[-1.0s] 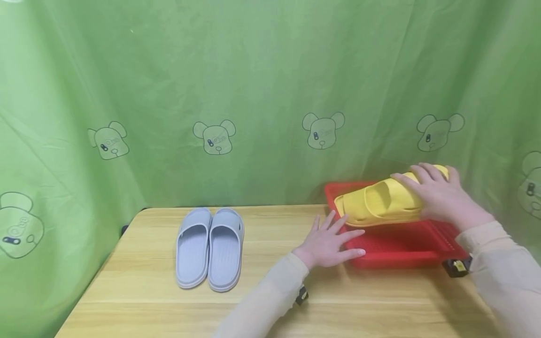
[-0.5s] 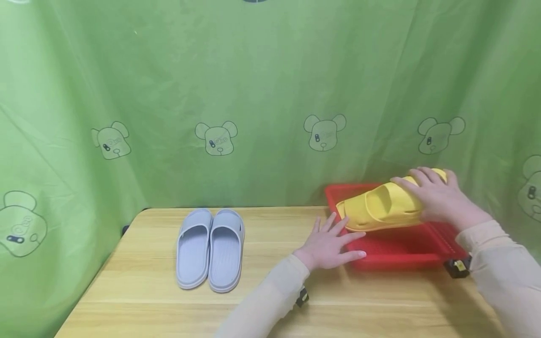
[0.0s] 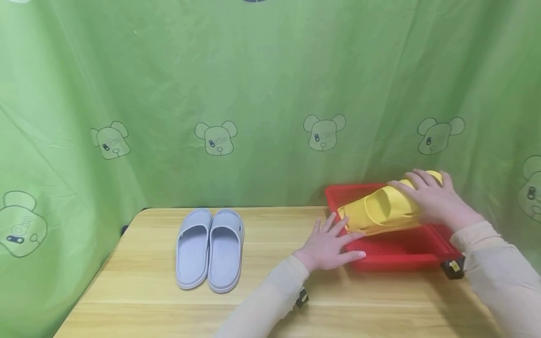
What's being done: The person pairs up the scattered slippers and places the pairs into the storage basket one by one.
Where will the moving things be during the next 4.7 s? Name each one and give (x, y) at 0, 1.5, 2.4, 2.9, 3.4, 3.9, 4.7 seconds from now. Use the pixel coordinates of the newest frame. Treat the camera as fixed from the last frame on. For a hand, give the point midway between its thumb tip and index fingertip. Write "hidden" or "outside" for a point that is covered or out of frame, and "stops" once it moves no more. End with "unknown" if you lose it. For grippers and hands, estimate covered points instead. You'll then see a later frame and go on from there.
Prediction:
right hand: (415, 198) (387, 196) (388, 191) (391, 188) (392, 185) (392, 185) (396, 188)

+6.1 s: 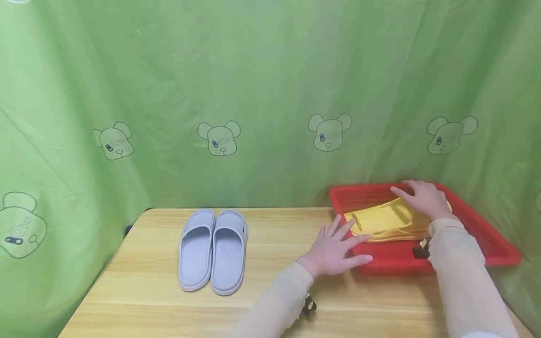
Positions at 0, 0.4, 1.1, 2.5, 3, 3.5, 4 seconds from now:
right hand: (408, 186) (408, 179) (412, 174) (420, 176) (424, 185) (422, 198) (414, 204)

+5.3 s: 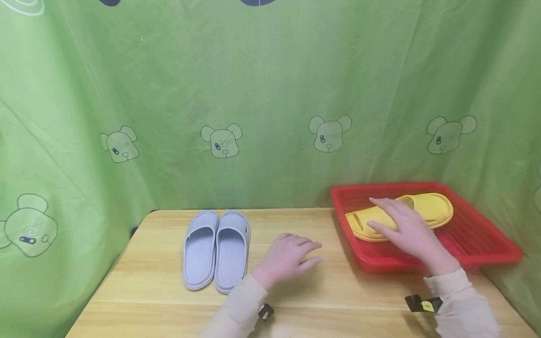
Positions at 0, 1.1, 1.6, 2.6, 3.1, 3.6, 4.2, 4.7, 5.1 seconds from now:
left hand: (334, 250) (282, 233) (260, 227) (226, 221) (225, 218) (225, 217) (224, 218) (225, 219) (227, 222)
right hand: (380, 211) (333, 222) (310, 229) (270, 230) (255, 228) (251, 224) (248, 221) stops

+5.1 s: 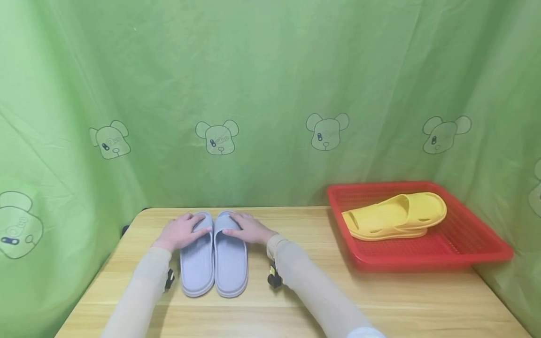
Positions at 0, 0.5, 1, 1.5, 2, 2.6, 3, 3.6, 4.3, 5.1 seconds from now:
gray-blue slipper: (197, 253) (199, 258) (200, 259) (201, 257) (204, 252) (208, 245) (206, 239) (201, 237) (197, 232) (201, 224)
gray-blue slipper: (231, 253) (233, 256) (236, 255) (241, 249) (245, 246) (252, 238) (257, 232) (262, 228) (272, 216) (274, 211)
left hand: (222, 220) (226, 225) (229, 226) (227, 224) (228, 218) (224, 212) (219, 209) (211, 209) (202, 207) (199, 205)
right hand: (240, 220) (240, 221) (244, 220) (252, 215) (258, 212) (267, 207) (276, 204) (284, 203) (295, 198) (301, 195)

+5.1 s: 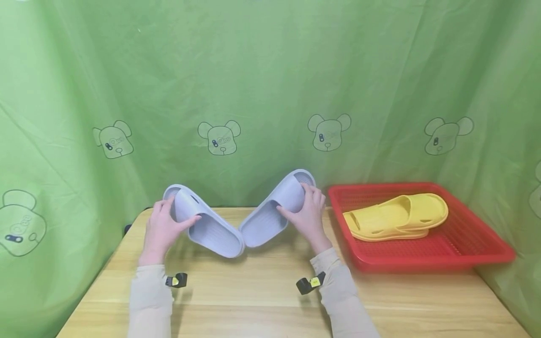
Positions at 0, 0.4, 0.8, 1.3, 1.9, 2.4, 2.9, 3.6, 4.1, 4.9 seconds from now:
gray-blue slipper: (204, 223) (204, 222) (207, 218) (207, 216) (210, 214) (212, 213) (216, 212) (223, 211) (229, 212) (237, 211)
left hand: (201, 205) (199, 203) (200, 201) (201, 201) (203, 200) (204, 201) (207, 201) (215, 202) (220, 203) (224, 202)
right hand: (302, 195) (304, 194) (303, 193) (303, 193) (306, 193) (302, 195) (294, 200) (293, 202) (294, 202) (299, 199)

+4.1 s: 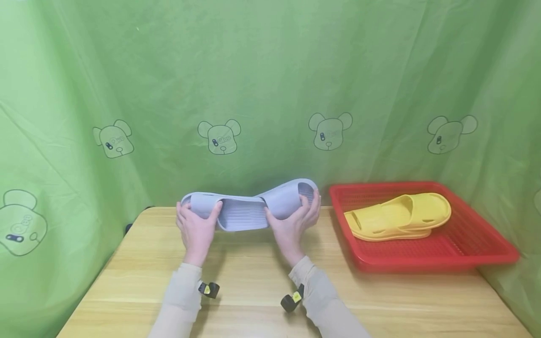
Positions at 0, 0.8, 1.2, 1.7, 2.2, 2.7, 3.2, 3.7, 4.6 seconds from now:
gray-blue slipper: (229, 211) (237, 211) (238, 213) (238, 214) (240, 215) (242, 214) (234, 213) (220, 216) (220, 222)
gray-blue slipper: (274, 203) (279, 202) (279, 202) (279, 202) (277, 202) (273, 204) (265, 203) (250, 210) (251, 224)
left hand: (220, 203) (225, 201) (224, 201) (225, 202) (227, 202) (231, 203) (224, 204) (209, 204) (210, 205)
right hand: (294, 202) (299, 199) (299, 199) (299, 199) (296, 200) (294, 201) (286, 201) (273, 207) (270, 221)

